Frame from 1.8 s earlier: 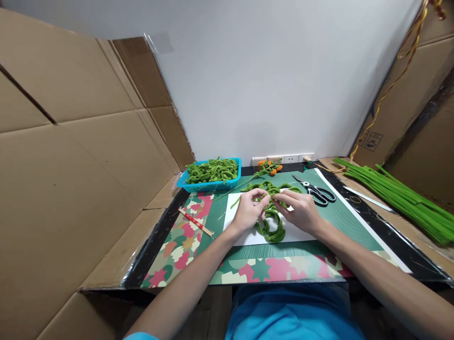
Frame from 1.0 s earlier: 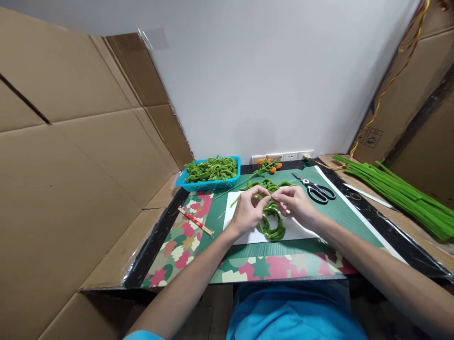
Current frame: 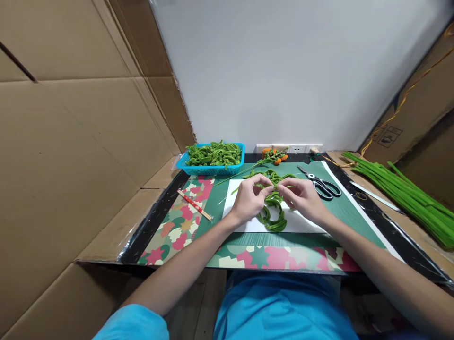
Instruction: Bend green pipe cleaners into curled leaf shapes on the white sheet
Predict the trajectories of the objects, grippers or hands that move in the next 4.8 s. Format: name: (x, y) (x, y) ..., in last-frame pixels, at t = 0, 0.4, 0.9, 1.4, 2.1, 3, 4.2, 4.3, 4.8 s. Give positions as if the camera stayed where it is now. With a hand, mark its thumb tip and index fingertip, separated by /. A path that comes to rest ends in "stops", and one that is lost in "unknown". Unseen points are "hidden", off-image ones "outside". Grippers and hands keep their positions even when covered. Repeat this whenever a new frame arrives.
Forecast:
left hand: (275, 187)/(273, 188) (277, 191)/(275, 192) (277, 186)/(274, 187) (280, 188)/(273, 192) (276, 181)/(270, 184) (275, 185)/(272, 186) (286, 193)/(280, 197) (285, 193)/(281, 195) (280, 195)/(279, 191)
right hand: (278, 189)/(277, 194) (280, 193)/(278, 198) (278, 190)/(278, 196) (280, 196)/(276, 197) (275, 180)/(276, 193) (279, 184)/(276, 186) (284, 190)/(288, 200) (285, 190)/(289, 200) (287, 190)/(291, 198)

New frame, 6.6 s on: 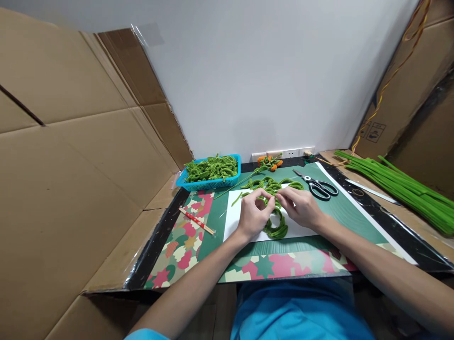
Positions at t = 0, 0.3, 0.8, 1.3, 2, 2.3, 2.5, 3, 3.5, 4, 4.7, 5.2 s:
short green pipe cleaner piece: (275, 196) (277, 197) (278, 199) (276, 195) (298, 193) (303, 217) (303, 216) (303, 223) stops
long green pipe cleaner: hidden hidden hidden hidden hidden hidden hidden hidden hidden hidden (392, 179) (326, 163)
left hand: (277, 200)/(272, 204) (276, 199)/(273, 203) (278, 199)/(274, 203) (275, 199)/(274, 201) (261, 191)/(261, 193) (244, 180)/(245, 179) (244, 180)/(245, 179) (234, 182)/(236, 181) (239, 181)/(239, 185) (240, 182)/(240, 185) (240, 183)/(241, 186) (250, 176)/(246, 158)
right hand: (279, 197)/(277, 200) (279, 196)/(280, 202) (280, 197)/(283, 206) (279, 196)/(279, 199) (297, 192)/(297, 196) (305, 216)/(307, 219) (304, 217)/(307, 220) (306, 222)/(307, 224) (356, 204)/(351, 207) (410, 186)/(409, 187) (390, 180)/(399, 186) (335, 168)/(343, 171)

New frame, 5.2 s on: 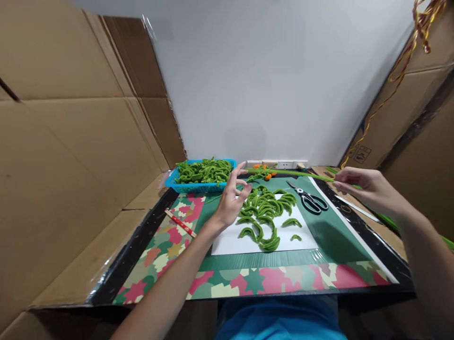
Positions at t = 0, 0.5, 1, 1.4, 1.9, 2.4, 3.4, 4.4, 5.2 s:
long green pipe cleaner: (323, 178) (276, 163) (272, 173) (275, 181) (284, 184) (285, 184) (278, 186) (294, 201) (291, 195)
left hand: (249, 183)/(246, 165) (250, 185)/(250, 193) (268, 196)/(267, 202) (274, 203)/(273, 212) (274, 204)/(274, 213) (277, 212)/(274, 218) (276, 212)/(270, 220) (281, 227)/(276, 234) (280, 217)/(269, 220)
right hand: (333, 183)/(338, 187) (295, 169)/(296, 174) (273, 205)/(272, 205) (277, 206)/(273, 207) (279, 201)/(274, 202) (280, 199)/(276, 198) (286, 184)/(285, 166) (297, 183)/(293, 178) (298, 181)/(314, 192)

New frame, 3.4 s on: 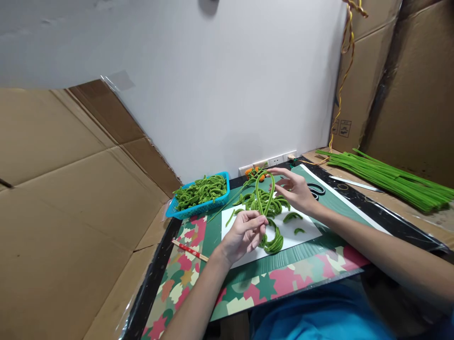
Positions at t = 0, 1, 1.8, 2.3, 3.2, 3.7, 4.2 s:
long green pipe cleaner: (265, 191) (282, 201) (281, 195) stops
left hand: (266, 219)/(266, 226) (274, 231)/(273, 240) (272, 221)/(264, 227) (273, 216)/(269, 223) (280, 218)/(278, 228) stops
right hand: (272, 186)/(266, 169) (281, 183)/(277, 179) (285, 178)/(304, 184) (285, 177)/(301, 184) (282, 175)/(272, 169) (282, 174)/(277, 171) (286, 170)/(280, 171)

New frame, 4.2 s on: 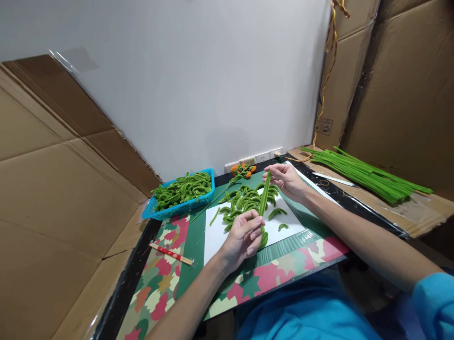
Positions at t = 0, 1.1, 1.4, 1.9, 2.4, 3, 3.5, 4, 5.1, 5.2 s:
long green pipe cleaner: (265, 194) (262, 192) (262, 192) (248, 196) (238, 201) (233, 205) (235, 202) (237, 200) (239, 193) (246, 190)
left hand: (263, 216)/(261, 225) (257, 212)/(254, 222) (259, 213)/(257, 221) (243, 203)/(239, 206) (236, 200)/(235, 204) (246, 204)/(243, 205) (244, 204)/(240, 206) (250, 206)/(246, 207) (246, 207)/(241, 203) (247, 206)/(242, 202)
right hand: (270, 168)/(265, 170) (271, 165)/(266, 171) (270, 167)/(265, 170) (260, 183)/(258, 184) (254, 201)/(255, 204) (249, 210)/(253, 212) (249, 208)/(252, 209) (249, 216)/(253, 212) (249, 216)/(249, 212) (249, 214)/(250, 210)

